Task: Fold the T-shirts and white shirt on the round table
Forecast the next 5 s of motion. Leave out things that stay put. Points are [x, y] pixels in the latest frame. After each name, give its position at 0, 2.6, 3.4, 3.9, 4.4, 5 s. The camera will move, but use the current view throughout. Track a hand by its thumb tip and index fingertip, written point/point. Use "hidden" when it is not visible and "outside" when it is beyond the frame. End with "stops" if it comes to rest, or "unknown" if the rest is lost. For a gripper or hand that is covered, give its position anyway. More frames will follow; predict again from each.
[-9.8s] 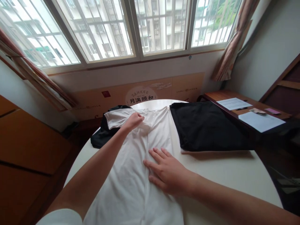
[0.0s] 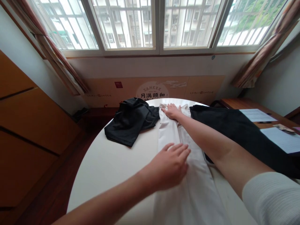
white T-shirt: [180, 159] [203, 197] [200, 199] [196, 192] [183, 171] [184, 173]
left hand: [187, 170]/[192, 154] outside [173, 185]/[159, 192] [175, 160]/[161, 142] [166, 162]/[144, 141] [168, 209]/[149, 169]

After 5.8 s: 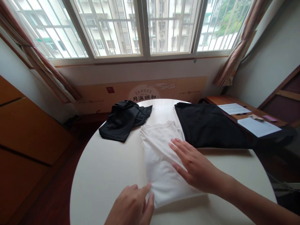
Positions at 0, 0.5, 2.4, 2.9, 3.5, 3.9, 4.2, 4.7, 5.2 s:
white T-shirt: [168, 162] [165, 160] [167, 151] [160, 164] [174, 160] [206, 150] [226, 133] [207, 121] [208, 124]
right hand: [174, 162]/[168, 145] [166, 145]/[168, 133] [149, 199]/[136, 190] [164, 159]/[156, 145] [175, 134]/[173, 134] [212, 121]/[209, 119] [237, 102]/[232, 101] [201, 114]/[207, 106] [190, 120]/[188, 114]

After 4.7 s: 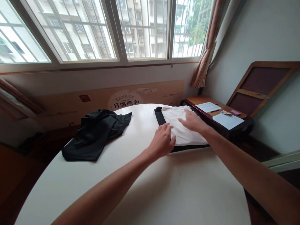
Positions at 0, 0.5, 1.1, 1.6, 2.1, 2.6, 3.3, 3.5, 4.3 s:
black shirt with grey lining: [94, 134] [94, 134] [94, 134] [94, 134] [94, 134] [94, 134] [94, 134] [94, 134] [117, 131]
left hand: [175, 136]/[174, 129] [176, 168]/[179, 150] [180, 174]/[179, 151] [182, 173]/[179, 151] [185, 176]/[179, 152] [184, 174]/[178, 151] [173, 153]/[169, 152] [143, 131]/[140, 126] [114, 113]/[114, 119]
right hand: [179, 119]/[183, 111] [169, 127]/[168, 119] [155, 114]/[160, 109] [165, 111]/[166, 107] [185, 109]/[188, 107] [191, 138]/[189, 128] [176, 133]/[178, 125] [162, 131]/[162, 128] [154, 138]/[157, 128]

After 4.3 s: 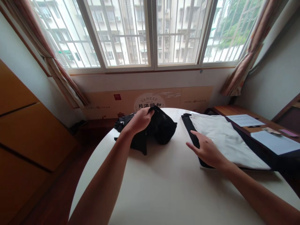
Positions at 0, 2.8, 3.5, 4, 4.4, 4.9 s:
black shirt with grey lining: [152, 128] [192, 171] [173, 153] [161, 139] [158, 143] [161, 143]
left hand: [154, 111]/[153, 117] [161, 135]/[162, 129] [134, 117]/[132, 121] [129, 119]/[120, 119] unknown
right hand: [187, 142]/[189, 132] [225, 156]/[213, 148] [210, 144]/[207, 145] [207, 97]/[204, 97] [189, 139]/[193, 137] [210, 119]/[204, 120]

